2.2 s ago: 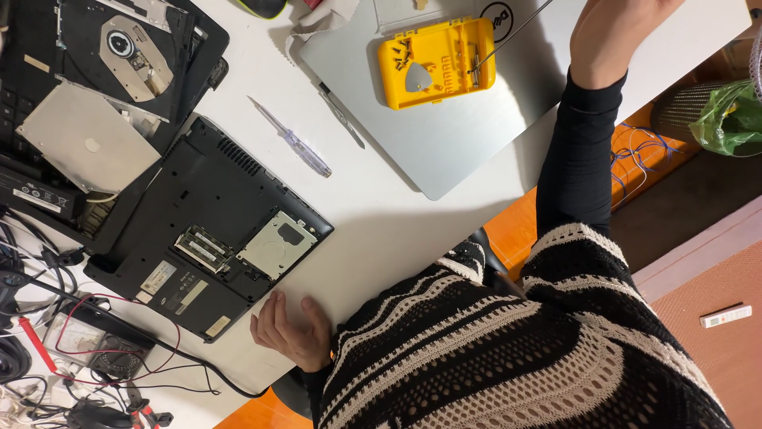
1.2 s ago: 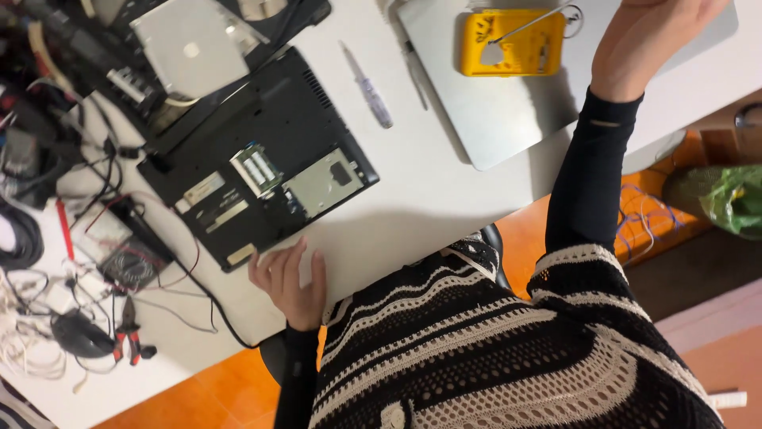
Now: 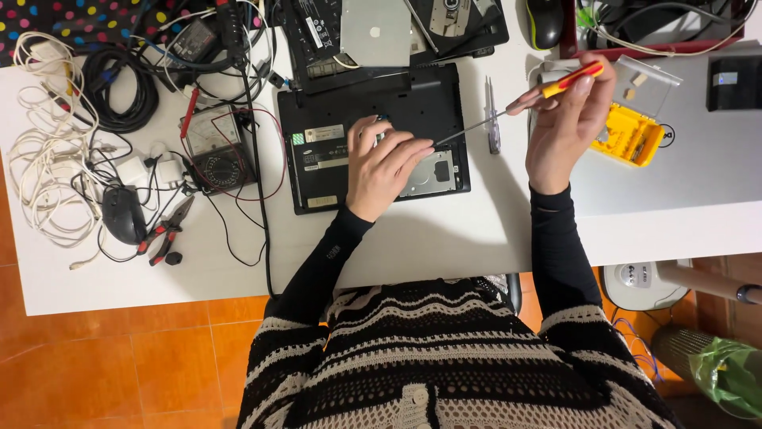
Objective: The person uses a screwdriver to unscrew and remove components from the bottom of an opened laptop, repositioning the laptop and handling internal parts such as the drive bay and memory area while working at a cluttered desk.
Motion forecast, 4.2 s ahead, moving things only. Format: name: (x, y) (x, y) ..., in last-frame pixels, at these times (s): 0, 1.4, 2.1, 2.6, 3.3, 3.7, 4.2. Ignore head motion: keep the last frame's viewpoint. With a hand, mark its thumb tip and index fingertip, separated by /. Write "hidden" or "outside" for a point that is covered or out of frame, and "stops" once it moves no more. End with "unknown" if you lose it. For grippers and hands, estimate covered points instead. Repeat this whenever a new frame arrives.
red and yellow screwdriver: (524, 102) (447, 149) (449, 153) (448, 151) (403, 107) (379, 92) (351, 109)
left hand: (429, 151)/(424, 142) (365, 138)/(358, 134) (360, 135)/(361, 133) (361, 136)/(360, 136) (350, 128)/(358, 121) (350, 137)/(357, 134) (354, 150)/(346, 144)
right hand: (588, 80)/(576, 65) (487, 165)/(508, 150) (489, 169)/(509, 154) (487, 169)/(508, 153) (425, 109)/(463, 80) (394, 96)/(389, 77) (351, 118)/(349, 86)

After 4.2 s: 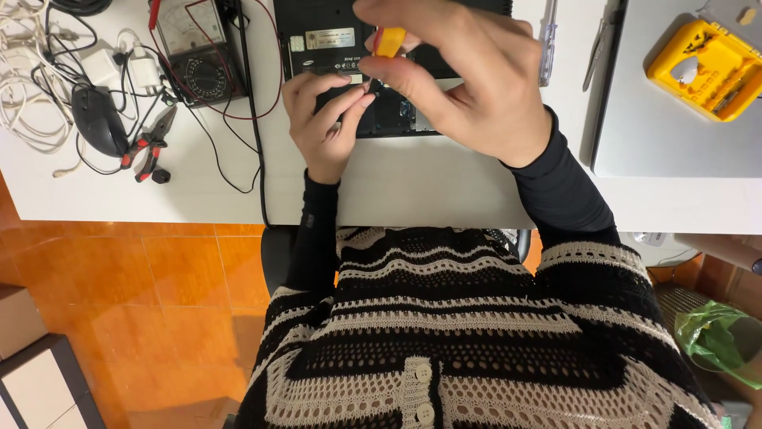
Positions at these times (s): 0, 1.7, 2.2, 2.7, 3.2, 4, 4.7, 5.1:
red and yellow screwdriver: (385, 50) hidden hidden (639, 54) outside outside outside outside
left hand: (372, 95)/(363, 88) (380, 118)/(346, 77) (403, 131)/(356, 73) (408, 133)/(393, 102) (401, 139)/(390, 111) (390, 139)/(380, 114) (387, 133)/(382, 111) (390, 132)/(386, 112)

